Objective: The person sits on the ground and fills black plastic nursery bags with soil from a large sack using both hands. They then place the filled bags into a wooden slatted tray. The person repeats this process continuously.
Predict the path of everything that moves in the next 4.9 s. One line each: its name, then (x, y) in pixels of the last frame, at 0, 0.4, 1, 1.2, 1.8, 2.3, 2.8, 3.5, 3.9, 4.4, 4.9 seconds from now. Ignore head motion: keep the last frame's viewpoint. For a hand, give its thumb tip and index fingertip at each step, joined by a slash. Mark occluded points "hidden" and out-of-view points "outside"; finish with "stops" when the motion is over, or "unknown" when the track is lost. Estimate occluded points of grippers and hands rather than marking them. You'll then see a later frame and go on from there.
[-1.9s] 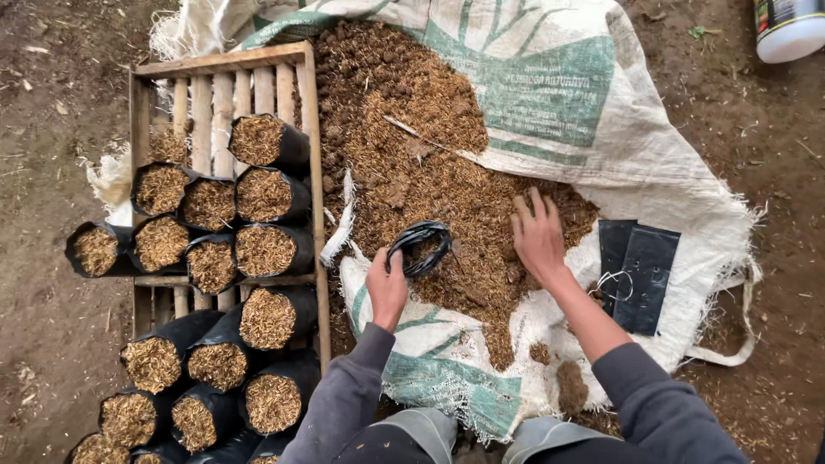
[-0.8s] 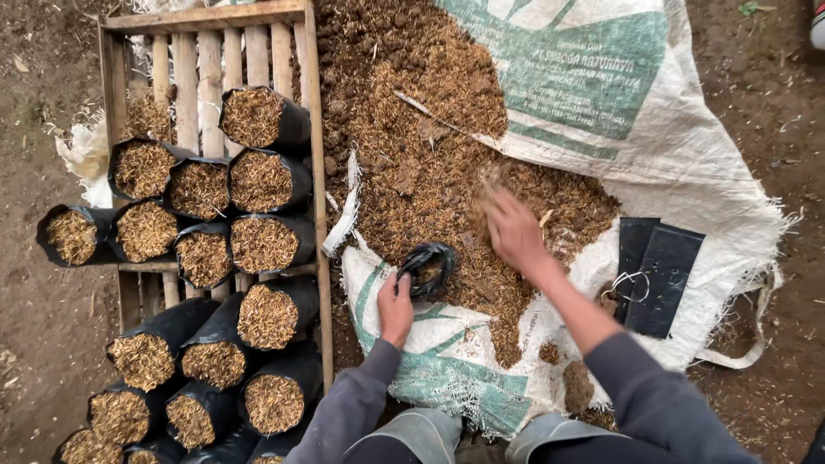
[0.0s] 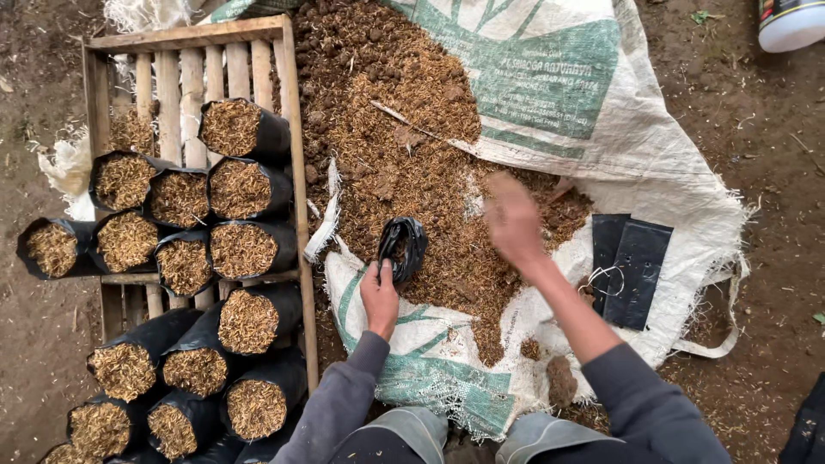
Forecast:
black plastic nursery bag: (402, 250) (451, 241) (453, 266) (462, 266) (467, 263) (441, 262) (434, 251) (464, 264) (466, 268) (466, 271) (467, 284)
left hand: (383, 263)/(393, 267) (431, 253)/(434, 259) (439, 268)/(437, 262) (449, 271)/(441, 258) (458, 278)/(447, 249) (417, 265)/(421, 256) (413, 258)/(418, 248) (450, 274)/(446, 267) (450, 273)/(443, 258) (445, 271)/(440, 258) (451, 290)/(455, 293)
right hand: (483, 200)/(487, 175) (466, 294)/(472, 279) (477, 257)/(471, 249) (468, 274)/(482, 247) (483, 260)/(482, 250) (464, 308)/(464, 293) (471, 296)/(478, 267) (492, 270)/(473, 281) (481, 270)/(500, 243) (495, 273)/(490, 262) (471, 296)/(478, 297)

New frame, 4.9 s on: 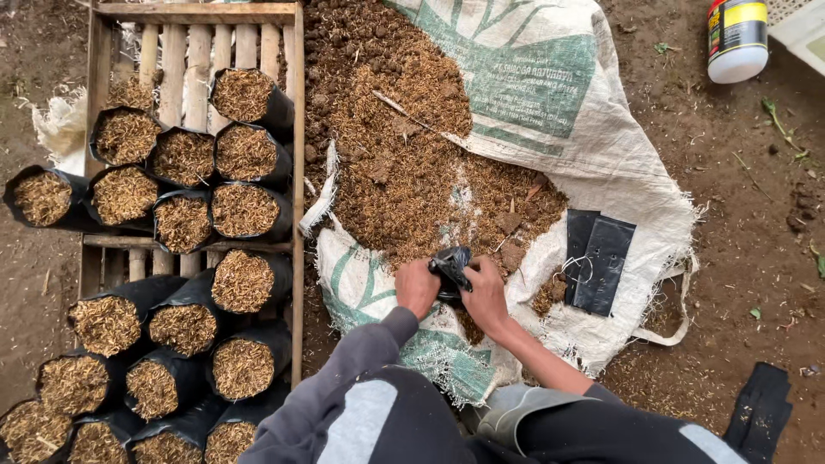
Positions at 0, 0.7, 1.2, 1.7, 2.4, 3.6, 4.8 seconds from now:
black plastic nursery bag: (450, 271) (459, 275) (445, 265) (364, 232) (416, 241) (441, 254) (404, 236)
left hand: (435, 276)/(438, 279) (454, 307)/(460, 298) (432, 269)/(431, 257) (342, 238)/(344, 230) (397, 242)/(394, 230) (418, 248)/(417, 245) (387, 247)/(395, 233)
right hand: (454, 281)/(460, 282) (455, 275)/(472, 253) (450, 270)/(456, 249) (416, 217)/(405, 201) (432, 295)/(435, 276) (470, 260)/(469, 243) (453, 250)/(457, 237)

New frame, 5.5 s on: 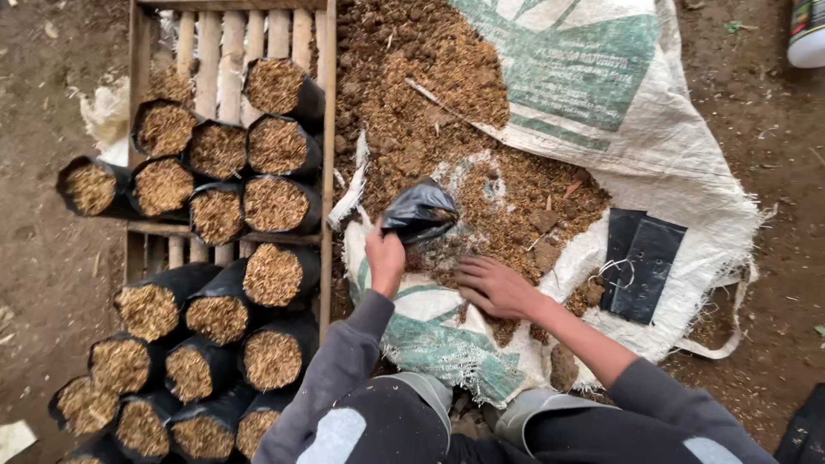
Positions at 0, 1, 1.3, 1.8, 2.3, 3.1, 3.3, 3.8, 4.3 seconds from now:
black plastic nursery bag: (419, 214) (477, 243) (474, 245) (475, 245) (485, 243) (437, 223) (421, 217) (444, 222) (474, 240)
left hand: (392, 229)/(398, 211) (459, 262)/(459, 251) (458, 257)/(448, 254) (477, 283)/(468, 289) (461, 255)/(454, 256) (426, 223)/(427, 211) (393, 226)/(400, 207) (419, 229)/(430, 221) (461, 248)/(450, 243)
right hand: (458, 293)/(452, 280) (497, 255)/(484, 249) (487, 264)/(509, 234) (491, 245)/(488, 225) (509, 241)/(503, 226) (522, 220)/(521, 209) (530, 174)/(541, 155) (463, 295)/(456, 266) (490, 323)/(485, 298)

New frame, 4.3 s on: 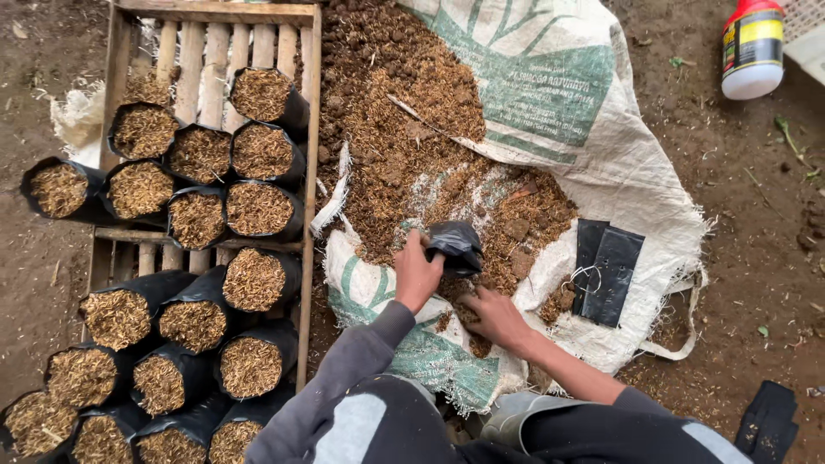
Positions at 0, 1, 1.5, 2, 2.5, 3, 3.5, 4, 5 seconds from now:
black plastic nursery bag: (454, 246) (459, 248) (457, 258) (454, 259) (453, 260) (453, 257) (425, 255) (384, 275) (454, 239)
left hand: (442, 254)/(430, 248) (433, 257)/(430, 257) (451, 262)/(434, 239) (437, 267)/(435, 245) (456, 277)/(442, 240) (438, 267)/(437, 246) (398, 262)/(412, 234) (358, 287)/(373, 269) (438, 237)/(441, 237)
right hand: (468, 329)/(463, 304) (488, 257)/(489, 247) (465, 271)/(470, 230) (472, 269)/(464, 238) (461, 275)/(465, 236) (457, 268)/(462, 241) (448, 243)/(448, 232) (397, 144)/(415, 113) (486, 275)/(494, 240)

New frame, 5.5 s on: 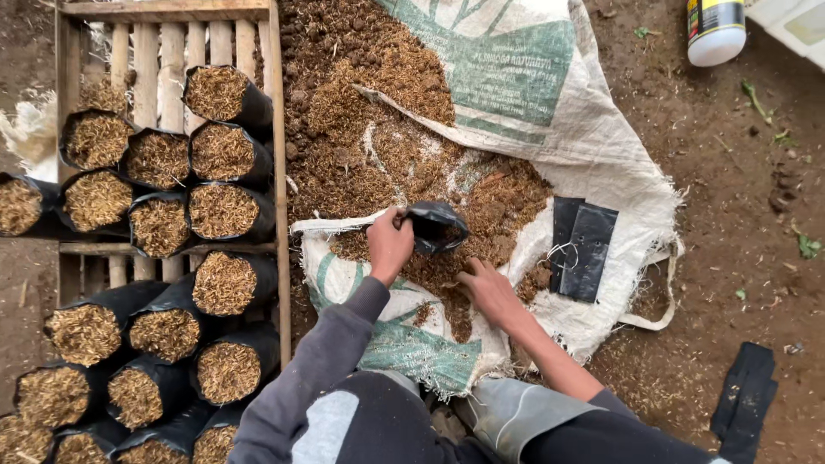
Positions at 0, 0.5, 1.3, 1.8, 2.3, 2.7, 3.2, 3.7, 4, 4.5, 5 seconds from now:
black plastic nursery bag: (436, 227) (440, 218) (432, 215) (444, 219) (442, 225) (436, 227) (402, 183) (451, 245) (451, 243) (452, 249) (466, 257)
left hand: (409, 222)/(414, 219) (413, 225)/(413, 219) (416, 228)/(414, 221) (417, 226)/(415, 219) (423, 238)/(423, 233) (403, 225)/(408, 230) (367, 202)/(371, 207) (420, 239)/(419, 251) (435, 248)/(426, 238) (435, 245)/(425, 245) (449, 265)/(433, 245)
right hand: (463, 292)/(462, 286) (421, 286)/(432, 246) (475, 222)/(460, 218) (479, 224)/(471, 217) (447, 240)/(457, 211) (466, 240)/(469, 227) (425, 263)/(420, 243) (442, 317)/(442, 308) (471, 258)/(462, 261) (472, 258)/(492, 234) (468, 270)/(482, 237)

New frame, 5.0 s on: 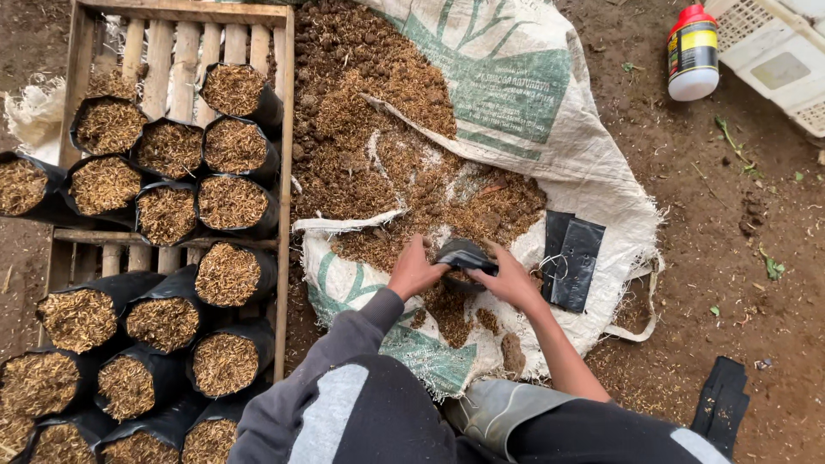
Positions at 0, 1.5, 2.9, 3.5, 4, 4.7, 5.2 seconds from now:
black plastic nursery bag: (464, 262) (481, 241) (426, 230) (437, 234) (443, 244) (447, 251) (441, 247)
left hand: (447, 269)/(431, 249) (420, 278)/(413, 254) (397, 237)/(407, 229) (412, 251)/(417, 240) (433, 257)/(424, 250) (436, 269)/(426, 272) (431, 262)/(433, 268)
right hand: (466, 273)/(480, 243) (501, 236)/(493, 239) (467, 247)/(467, 230) (441, 316)/(434, 306) (478, 253)/(466, 254) (441, 271)/(456, 233) (441, 268)/(448, 236)

